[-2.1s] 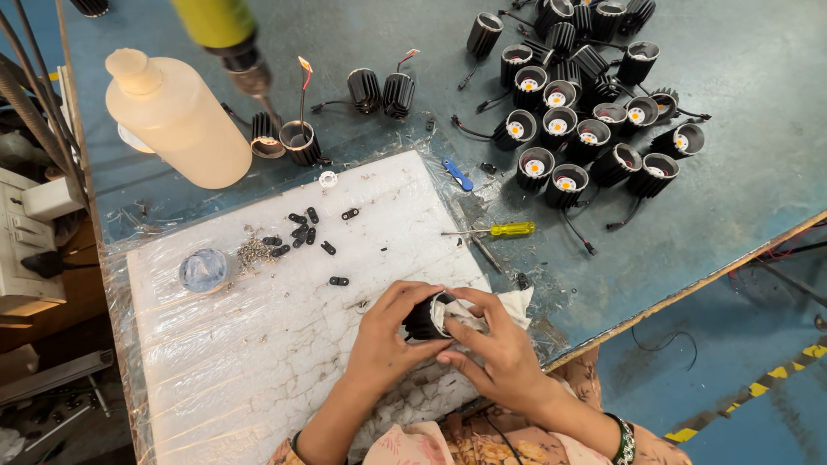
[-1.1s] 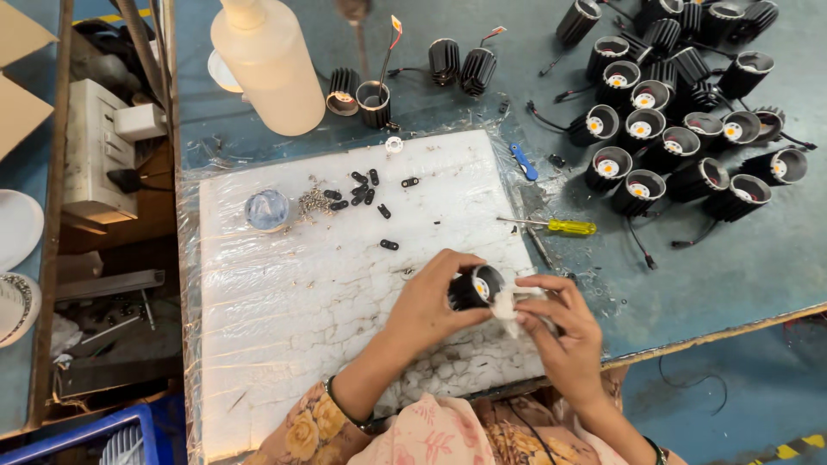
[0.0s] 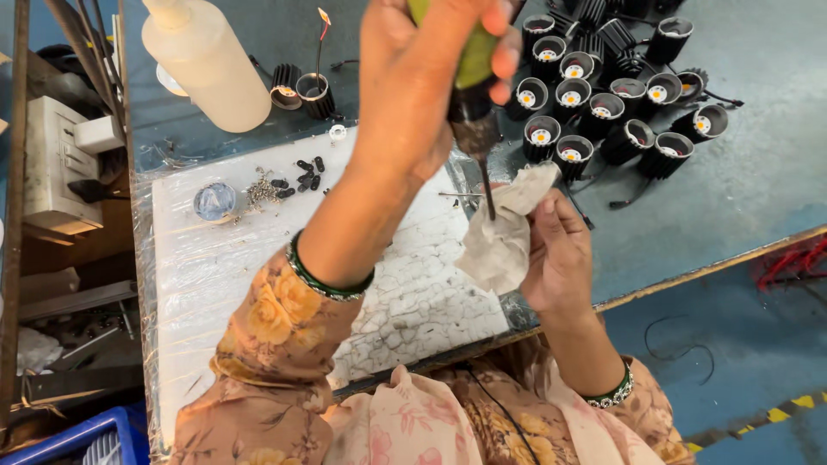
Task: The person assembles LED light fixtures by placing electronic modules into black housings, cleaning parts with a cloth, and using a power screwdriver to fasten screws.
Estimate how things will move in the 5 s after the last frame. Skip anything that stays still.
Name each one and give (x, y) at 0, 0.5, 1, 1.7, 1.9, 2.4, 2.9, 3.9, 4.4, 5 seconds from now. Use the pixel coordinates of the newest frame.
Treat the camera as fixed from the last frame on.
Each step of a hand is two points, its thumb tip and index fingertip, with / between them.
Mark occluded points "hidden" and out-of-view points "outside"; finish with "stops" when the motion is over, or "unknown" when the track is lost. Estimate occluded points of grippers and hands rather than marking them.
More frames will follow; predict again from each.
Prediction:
black finned LED housing with cable: hidden hidden hidden (357, 228) (383, 206) (445, 222) (461, 224) (471, 259) (478, 253) (490, 117)
white cleaning cloth: (504, 232) (476, 288) (485, 281) (410, 264) stops
green power screwdriver: (463, 45) (400, 34) (411, 47) (351, 50) (313, 46) (334, 48) (320, 51) hidden hidden outside
left hand: outside/(483, 11) (456, 30)/(462, 38) (469, 63)/(464, 49) (345, 14)/(330, 48) (317, 17)/(318, 43) (331, 25)/(337, 29) (347, 86)/(320, 42) (460, 281)/(459, 280) (404, 222)/(422, 225) (438, 242)/(444, 235)
right hand: (537, 210)/(516, 204) (486, 242)/(474, 237) (488, 238)/(478, 246) (350, 247)/(364, 196) (381, 235)/(398, 178) (434, 256)/(468, 204) (447, 262)/(480, 204) (462, 286)/(496, 231) (461, 284)/(502, 230) (583, 107)/(546, 100)

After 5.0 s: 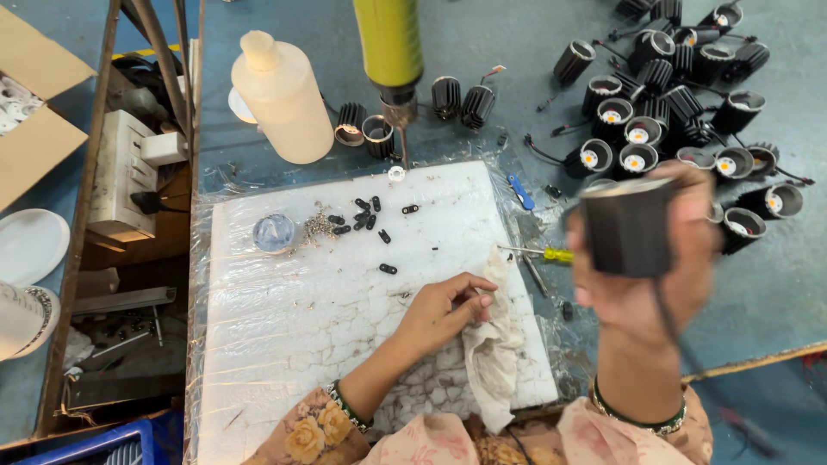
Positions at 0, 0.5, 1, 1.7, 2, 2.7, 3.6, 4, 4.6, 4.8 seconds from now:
black finned LED housing with cable: (628, 229) (702, 129) (693, 162) (691, 216) (589, 205) (332, 178) (357, 249) (355, 252) (349, 249) (358, 253)
green power screwdriver: (389, 41) (389, 41) (389, 41) (389, 41) (389, 41) (389, 41) (494, 145) (487, 150) (478, 131) (483, 87)
left hand: (488, 298)/(493, 290) (572, 303)/(575, 299) (583, 330)/(589, 319) (576, 337)/(579, 327) (535, 263)/(554, 272) (429, 252)/(420, 200) (443, 293)/(439, 249) (446, 304)/(451, 257) (447, 303)/(448, 254) (450, 293)/(443, 248)
right hand: (697, 209)/(649, 190) (779, 184)/(653, 137) (752, 210)/(661, 174) (745, 239)/(691, 214) (755, 228)/(713, 211) (416, 139)/(406, 69) (484, 135)/(484, 123) (481, 135)/(481, 115) (457, 142)/(458, 108) (437, 139)/(445, 95)

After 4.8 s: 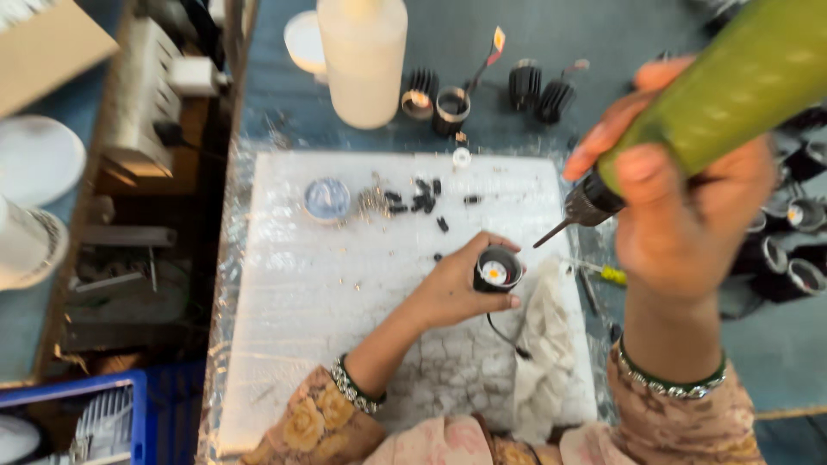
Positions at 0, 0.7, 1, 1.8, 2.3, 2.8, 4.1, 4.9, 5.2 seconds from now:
black finned LED housing with cable: (496, 270) (503, 261) (496, 256) (499, 274) (502, 271) (502, 271) (536, 61) outside hidden
white cleaning cloth: (543, 351) (543, 351) (543, 351) (543, 351) (567, 335) (554, 356) (552, 365) stops
green power screwdriver: (717, 97) (726, 9) (721, 10) (802, 115) (792, 132) (762, 129) outside outside outside
left hand: (517, 303)/(513, 252) (519, 264)/(508, 226) (514, 258)/(502, 225) (514, 292)/(506, 238) (529, 311)/(537, 295) (525, 322)/(543, 310) (539, 73)/(530, 63) outside (604, 55)/(598, 17)
right hand: (635, 152)/(644, 95) (599, 147)/(591, 125) (603, 146)/(595, 125) (651, 222)/(647, 204) (615, 274)/(613, 261) (580, 292)/(577, 283) (702, 247)/(693, 222) (698, 250)/(687, 229) (638, 221)/(617, 203)

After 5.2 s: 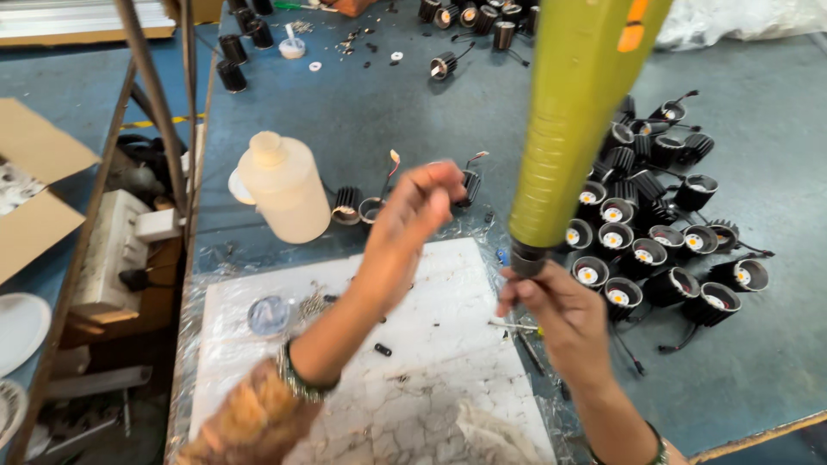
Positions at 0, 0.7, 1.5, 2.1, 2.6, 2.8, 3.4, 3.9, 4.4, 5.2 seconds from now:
black finned LED housing with cable: hidden hidden hidden hidden hidden hidden hidden (633, 114) (602, 382) (541, 376)
green power screwdriver: (579, 110) (358, 173) (387, 177) (360, 179) (409, 164) (356, 158) (295, 102) stops
left hand: (436, 189)/(439, 156) (397, 307)/(416, 264) (424, 310)/(433, 277) (406, 310)/(426, 264) (416, 259)/(393, 211) (372, 227)/(343, 175) (307, 208)/(268, 171) (410, 217)/(391, 185) (551, 400)/(548, 324) (533, 434)/(530, 368)
right hand: (521, 290)/(505, 277) (398, 365)/(398, 367) (399, 374)/(402, 364) (405, 366)/(397, 376) (405, 336)/(394, 326) (431, 272)/(422, 256) (404, 145)/(411, 141) (642, 102)/(636, 93) (547, 385)/(623, 339) (517, 419)/(550, 385)

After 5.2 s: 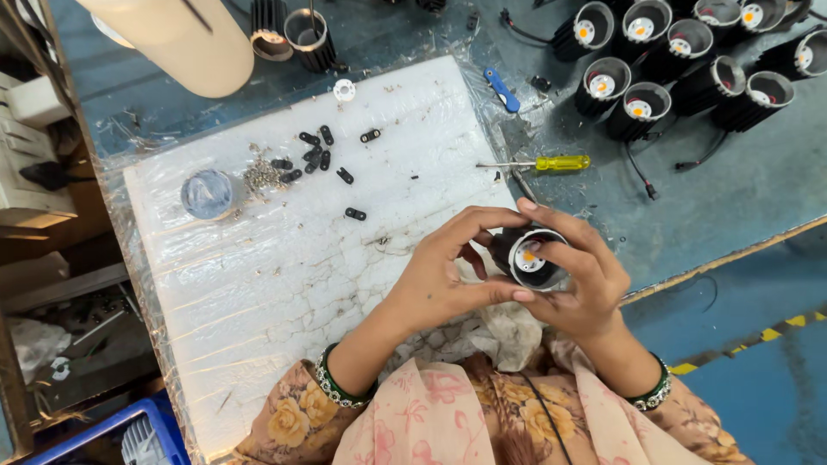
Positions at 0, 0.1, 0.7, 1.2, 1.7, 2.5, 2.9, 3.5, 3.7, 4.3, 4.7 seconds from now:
black finned LED housing with cable: (530, 254) (530, 256) (530, 271) (531, 275) (528, 274) (524, 282) (524, 282) (455, 247) (345, 225) (360, 219) (405, 230)
green power screwdriver: outside outside outside outside outside outside outside outside outside outside (508, 182)
left hand: (520, 295)/(518, 222) (519, 298)/(521, 224) (517, 308)/(522, 237) (511, 307)/(522, 243) (508, 306)/(525, 243) (505, 311)/(525, 246) (506, 311)/(526, 247) (475, 290)/(473, 213) (377, 243)/(370, 195) (387, 237)/(370, 194) (422, 252)/(417, 208)
right hand: (502, 283)/(542, 242) (505, 280)/(540, 246) (506, 286)/(531, 260) (500, 301)/(572, 273) (497, 301)/(574, 275) (495, 295)/(537, 278) (499, 294)/(526, 277) (445, 292)/(472, 195) (340, 180)/outside outside (778, 161)/(628, 78)

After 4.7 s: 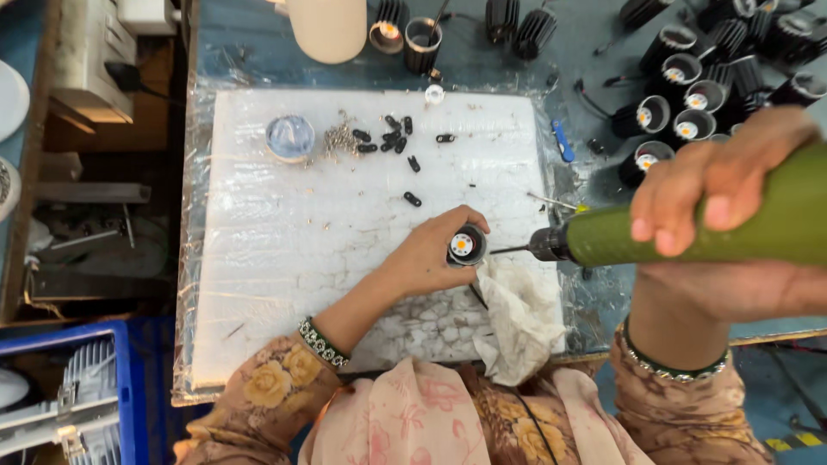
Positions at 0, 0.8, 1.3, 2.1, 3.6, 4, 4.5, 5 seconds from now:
green power screwdriver: (698, 222) (626, 224) (621, 218) (586, 213) (618, 180) (601, 164) (590, 177) (583, 188)
left hand: (474, 270)/(483, 229) (482, 271)/(488, 231) (481, 270)/(487, 231) (475, 275)/(484, 237) (481, 275)/(486, 209) (472, 238)/(472, 223) (434, 215)/(445, 188) (474, 275)/(475, 214)
right hand: outside/(757, 180) (735, 228)/(702, 218) (736, 211)/(699, 210) (697, 221)/(650, 202) (736, 171)/(708, 165) (698, 157)/(672, 155) (681, 167)/(654, 163) (666, 167)/(639, 163)

